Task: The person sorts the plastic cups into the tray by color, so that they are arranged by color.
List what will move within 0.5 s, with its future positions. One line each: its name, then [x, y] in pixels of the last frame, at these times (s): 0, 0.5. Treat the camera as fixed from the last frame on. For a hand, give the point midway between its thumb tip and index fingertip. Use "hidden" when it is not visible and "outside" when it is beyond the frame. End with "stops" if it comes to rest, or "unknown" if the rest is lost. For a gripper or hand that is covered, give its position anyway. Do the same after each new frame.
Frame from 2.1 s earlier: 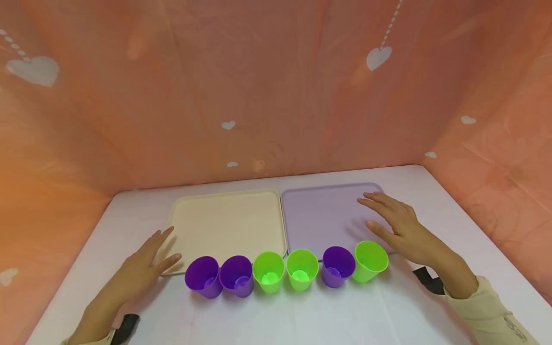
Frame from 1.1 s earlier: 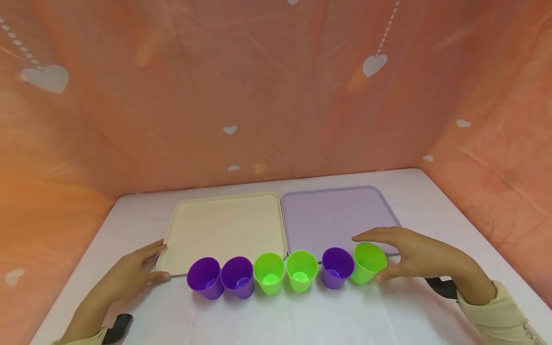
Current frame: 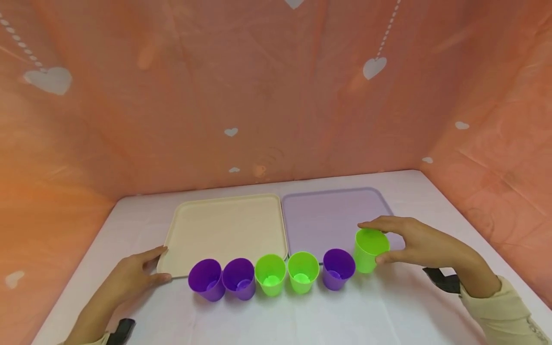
green plastic cup: [370, 249] [363, 232]
right hand: [364, 246] [358, 228]

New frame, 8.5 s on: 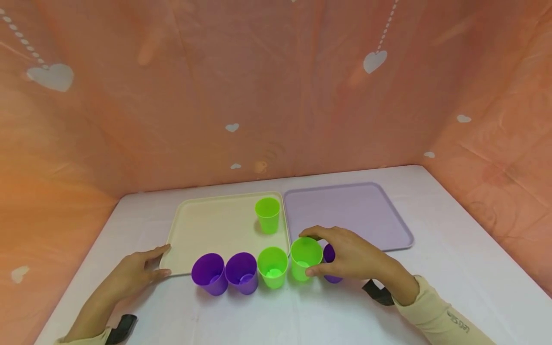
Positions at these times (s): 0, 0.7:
green plastic cup: [305, 258] [304, 236]
right hand: [299, 256] [297, 234]

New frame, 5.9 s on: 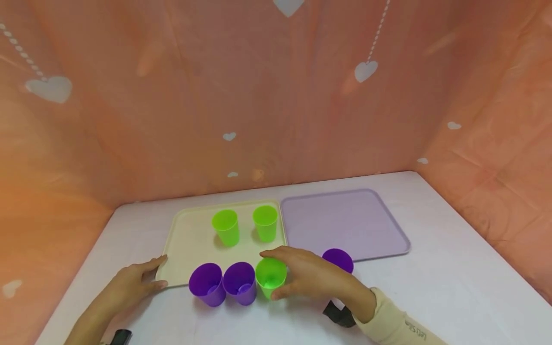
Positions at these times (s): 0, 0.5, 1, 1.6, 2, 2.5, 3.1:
green plastic cup: [271, 277] [271, 276] [272, 274] [271, 269] [274, 255] [273, 243] [267, 241]
right hand: [262, 275] [263, 273] [263, 271] [263, 267] [266, 250] [265, 238] [257, 236]

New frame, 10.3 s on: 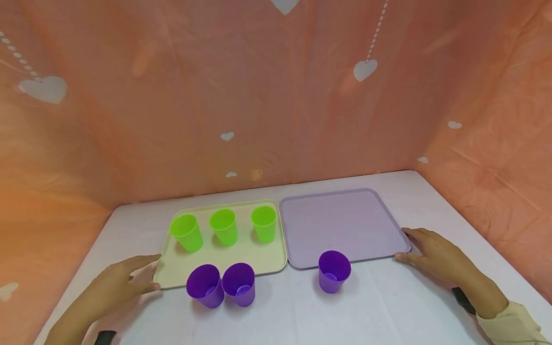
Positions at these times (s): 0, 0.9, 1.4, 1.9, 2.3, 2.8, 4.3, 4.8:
purple plastic cup: [205, 286] [205, 286] [205, 286] [205, 286] [201, 284] [190, 272] [245, 215] [269, 200]
left hand: [159, 272] [190, 279] [195, 285] [200, 282] [198, 279] [187, 268] [243, 212] [269, 196]

